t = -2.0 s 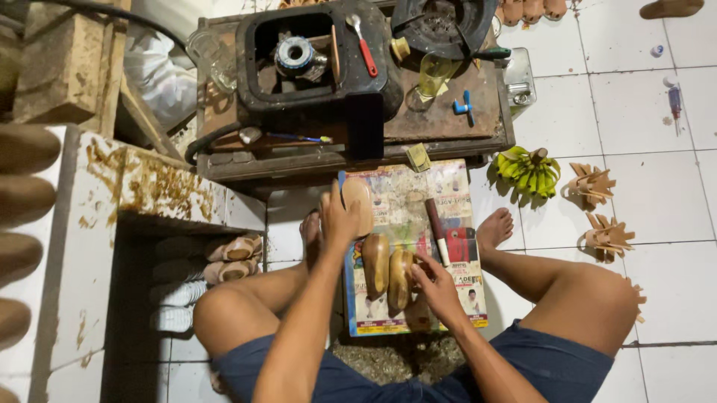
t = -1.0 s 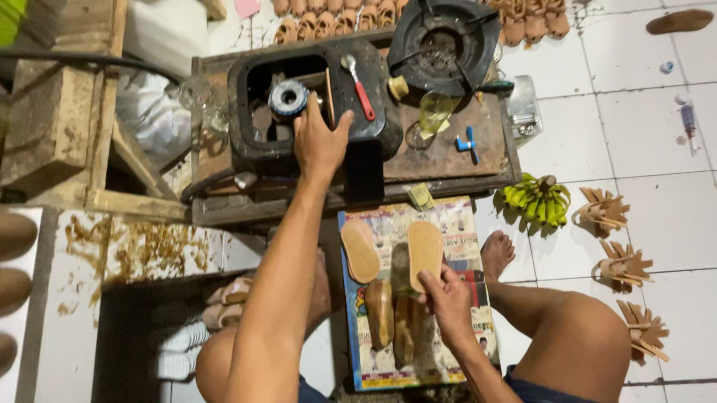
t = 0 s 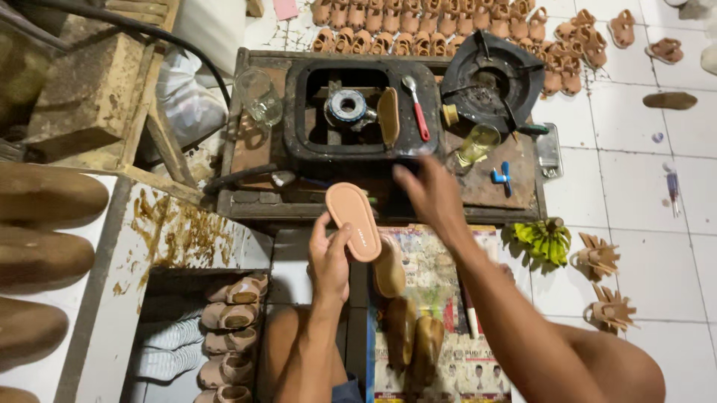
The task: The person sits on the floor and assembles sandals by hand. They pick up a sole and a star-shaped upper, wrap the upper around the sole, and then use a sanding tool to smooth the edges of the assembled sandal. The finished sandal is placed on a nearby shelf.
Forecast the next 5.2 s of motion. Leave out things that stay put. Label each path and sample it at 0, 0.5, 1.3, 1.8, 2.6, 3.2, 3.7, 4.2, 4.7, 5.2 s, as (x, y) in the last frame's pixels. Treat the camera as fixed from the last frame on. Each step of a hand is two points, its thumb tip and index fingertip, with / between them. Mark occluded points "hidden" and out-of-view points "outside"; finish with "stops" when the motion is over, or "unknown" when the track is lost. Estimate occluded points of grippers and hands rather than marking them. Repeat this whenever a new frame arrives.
pinkish-tan sandal sole: (353, 222) (370, 290) (475, 375) outside outside outside outside outside (459, 398) hidden
wooden shoe last: (428, 345) (430, 341) outside outside outside outside outside outside outside outside
star-shaped tan sandal upper: (631, 377) (631, 377) (631, 377) (631, 377) (631, 377) (631, 377) (639, 389) (651, 400) (474, 275) (464, 297)
star-shaped tan sandal upper: (625, 374) (625, 374) (625, 374) (625, 374) (625, 374) (625, 374) (641, 389) outside (489, 281) (472, 298)
left hand: (348, 226)/(341, 208) (369, 304)/(353, 274) outside/(461, 346) outside/(449, 321) outside outside outside outside outside/(429, 349) outside/(471, 370)
right hand: (400, 176)/(413, 167) (425, 343)/(435, 321) outside/(520, 397) outside/(513, 389) outside outside (613, 379)/(621, 376) outside (501, 315)/(497, 299) (463, 332)/(467, 316)

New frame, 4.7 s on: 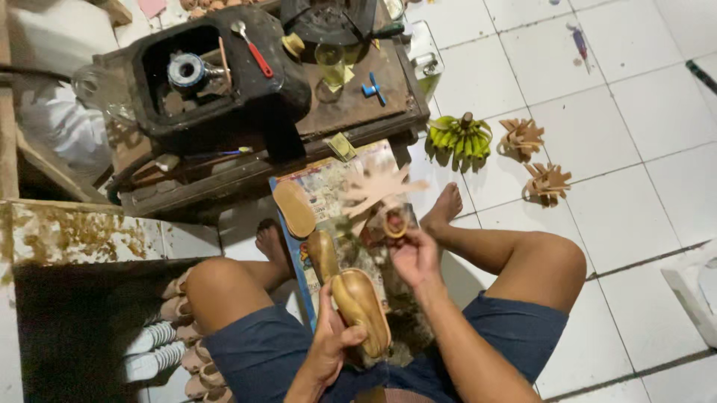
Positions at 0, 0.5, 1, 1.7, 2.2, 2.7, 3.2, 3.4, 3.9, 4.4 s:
pinkish-tan sandal sole: (371, 308) hidden hidden (335, 265) (332, 260) hidden hidden hidden hidden hidden
wooden shoe last: (360, 313) (386, 313) (395, 264) (346, 277) (345, 282) (301, 264) (341, 274) (346, 278) (355, 349) (354, 366)
star-shaped tan sandal upper: (381, 195) (379, 218) (478, 109) (408, 259) (411, 247) (421, 246) (328, 271) (339, 255) (360, 312) (363, 334)
star-shaped tan sandal upper: (379, 193) (357, 215) (331, 243) stops
left hand: (361, 330)/(341, 275) (400, 350)/(383, 280) (402, 295)/(405, 239) (366, 333)/(305, 245) (366, 358)/(304, 240) (315, 295)/(274, 226) (341, 303)/(342, 271) (355, 312)/(353, 279) (371, 383)/(375, 335) outside/(368, 333)
right hand: (406, 222)/(402, 208) (377, 249)/(376, 234) (474, 165)/(466, 160) (380, 303)/(387, 273) (373, 309)/(392, 273) (413, 272)/(415, 270) (357, 323)/(362, 312) (361, 319)/(368, 318) (374, 326)/(391, 283) (374, 345)/(374, 326)

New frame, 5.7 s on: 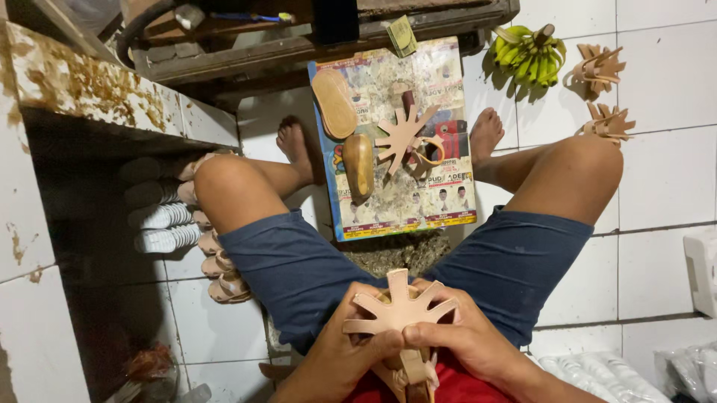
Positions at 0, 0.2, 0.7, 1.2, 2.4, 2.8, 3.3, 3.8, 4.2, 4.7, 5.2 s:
pinkish-tan sandal sole: hidden hidden hidden hidden hidden hidden (354, 325) (352, 340) (393, 325) (448, 305) hidden
wooden shoe last: (408, 341) (407, 346) (404, 346) (407, 354) (388, 368) (380, 362) (366, 371) (363, 374) (400, 346) (442, 354) (415, 341)
star-shaped tan sandal upper: (401, 315) (400, 318) (396, 324) (399, 324) (378, 342) (362, 342) (352, 351) (361, 368) (399, 324) (450, 337) (420, 307)
left hand: (397, 335)/(390, 308) (396, 340)/(387, 310) (393, 345)/(385, 316) (395, 352)/(389, 316) (375, 372)/(356, 328) (358, 368)/(345, 315) (341, 378)/(332, 320) (369, 353)/(361, 309) (400, 354)/(394, 307) (415, 346)/(413, 329) (385, 314)/(394, 307)
right hand: (411, 329)/(397, 304) (409, 335)/(398, 307) (410, 340)/(392, 301) (410, 341)/(395, 309) (412, 350)/(396, 330) (416, 338)/(411, 343) (401, 345)/(391, 347) (399, 368)/(349, 276) (410, 343)/(397, 312) (477, 341)/(448, 310) (439, 314)/(418, 276)

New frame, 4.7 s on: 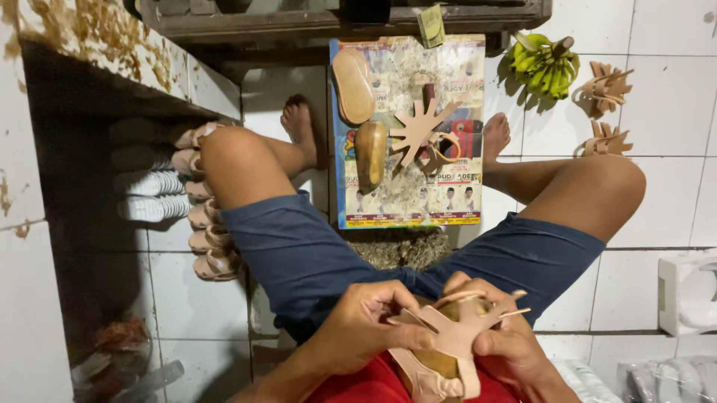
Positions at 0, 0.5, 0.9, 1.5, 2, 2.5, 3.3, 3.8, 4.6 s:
pinkish-tan sandal sole: (457, 302) hidden hidden hidden (471, 315) hidden hidden hidden hidden
wooden shoe last: (448, 349) (419, 334) (414, 339) (421, 342) (456, 359) outside (410, 347) (415, 356) (411, 368)
star-shaped tan sandal upper: (457, 334) (426, 301) (417, 311) (428, 318) (468, 348) outside (416, 340) (419, 351) (418, 365)
left hand: (423, 340)/(420, 323) (388, 305)/(397, 299) (382, 318)/(392, 305) (388, 317)/(388, 315) (425, 331)/(428, 332) outside/(454, 385) (407, 340)/(398, 309) (413, 359)/(401, 319) (408, 373)/(405, 331)
right hand: (485, 340)/(454, 306) (449, 310)/(425, 270) (441, 324)/(416, 277) (452, 334)/(422, 296) (502, 361)/(461, 320) outside (445, 320)/(435, 285) (416, 301)/(428, 307) (446, 339)/(436, 318)

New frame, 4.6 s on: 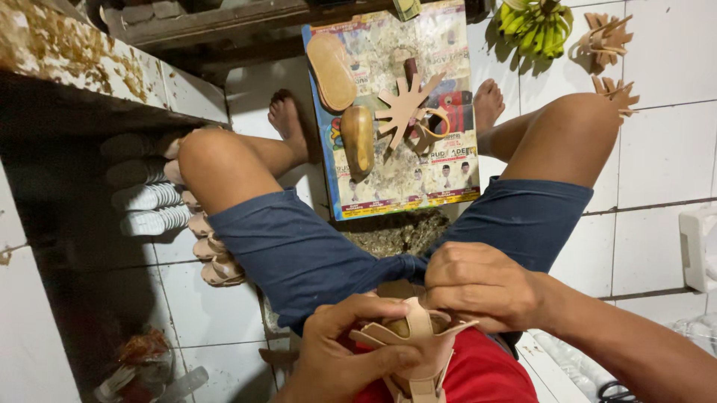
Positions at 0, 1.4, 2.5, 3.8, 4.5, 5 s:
wooden shoe last: (412, 353) (387, 348) (404, 346) (436, 347) (451, 350) (429, 355)
star-shaped tan sandal upper: (417, 349) (384, 343) (406, 340) (442, 332) (453, 343) (432, 350)
left hand: (410, 358)/(403, 316) (356, 345)/(362, 305) (388, 344)/(390, 302) (425, 357)/(408, 313) (432, 315)/(459, 243) (405, 328)/(404, 334)
right hand: (441, 320)/(429, 299) (415, 301)/(412, 304) (430, 290)/(429, 298) (455, 346)/(439, 296) (487, 353)/(461, 288) (452, 374)/(433, 263)

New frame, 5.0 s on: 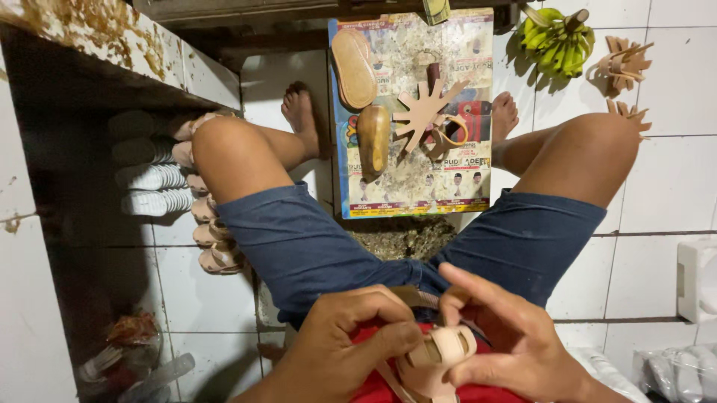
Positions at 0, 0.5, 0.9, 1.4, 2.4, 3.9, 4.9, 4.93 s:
wooden shoe last: (437, 364) (441, 378) (389, 254) (414, 220) (434, 177) (325, 175) (351, 179) (352, 183)
star-shaped tan sandal upper: (440, 358) (445, 374) (366, 220) (380, 204) (409, 154) (320, 173) (339, 182) (340, 186)
left hand: (416, 335)/(414, 340) (422, 361)/(457, 303) (365, 239)/(372, 212) (390, 223)/(394, 196) (438, 218)/(413, 182) (328, 179)/(317, 170) (337, 213)/(322, 202) (338, 216)/(323, 204)
right hand: (457, 384)/(446, 271) (467, 396)/(462, 278) (420, 331)/(458, 233) (436, 266)/(458, 221) (469, 205)/(478, 169) (325, 165)/(337, 158) (343, 202)/(345, 125) (344, 206)/(347, 131)

